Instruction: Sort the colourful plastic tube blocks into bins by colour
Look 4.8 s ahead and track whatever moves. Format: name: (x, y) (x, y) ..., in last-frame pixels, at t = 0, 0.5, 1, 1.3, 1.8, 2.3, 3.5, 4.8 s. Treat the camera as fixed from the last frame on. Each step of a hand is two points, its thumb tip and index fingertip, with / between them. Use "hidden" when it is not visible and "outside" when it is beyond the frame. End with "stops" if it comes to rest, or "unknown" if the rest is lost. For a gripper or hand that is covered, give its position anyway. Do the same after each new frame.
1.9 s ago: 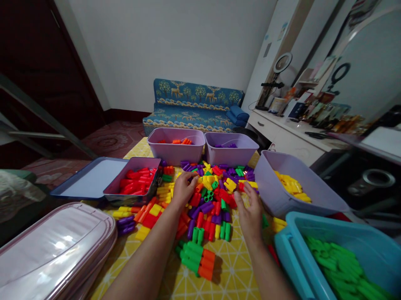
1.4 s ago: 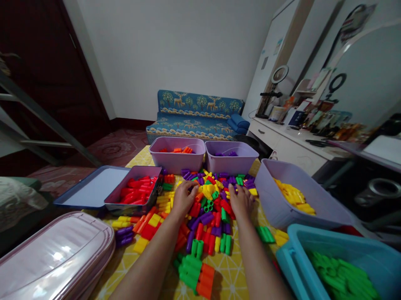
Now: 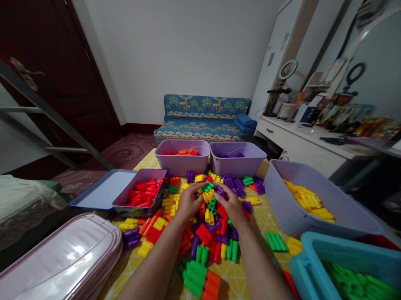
green tube block: (208, 187) (199, 183) (201, 189) (201, 192) (201, 191) (201, 189) (309, 179) hidden
left hand: (201, 195)/(208, 183) (200, 186)/(201, 184) (196, 184)/(197, 193) (198, 183)/(196, 197) (198, 183)/(197, 195) (197, 183)/(199, 192) (201, 186)/(206, 181) (203, 188)/(201, 195)
right hand: (216, 193)/(215, 182) (215, 194)/(213, 185) (216, 193)/(214, 185) (216, 193)/(214, 185) (215, 193)/(214, 185) (215, 193)/(214, 185) (308, 184)/(301, 173) (218, 183)/(213, 183)

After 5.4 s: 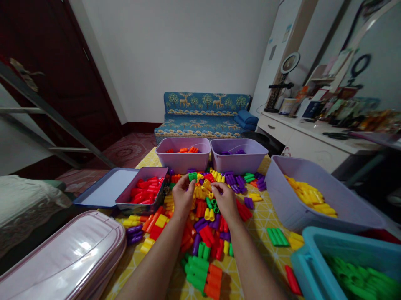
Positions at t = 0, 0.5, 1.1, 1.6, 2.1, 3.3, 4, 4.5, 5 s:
green tube block: (193, 177) (192, 176) (190, 175) (195, 177) (208, 182) hidden hidden hidden hidden
left hand: (196, 180)/(194, 175) (196, 179)/(194, 177) (192, 179)/(193, 179) (195, 181)/(197, 186) (205, 187)/(206, 192) (206, 186)/(207, 184) (208, 192)/(201, 179) (214, 198)/(211, 181) (210, 189)/(207, 178)
right hand: (213, 186)/(210, 185) (213, 187)/(210, 185) (213, 187)/(210, 185) (213, 185)/(210, 183) (206, 185)/(206, 183) outside (216, 188)/(221, 182) (213, 188)/(215, 179) (219, 191)/(215, 178)

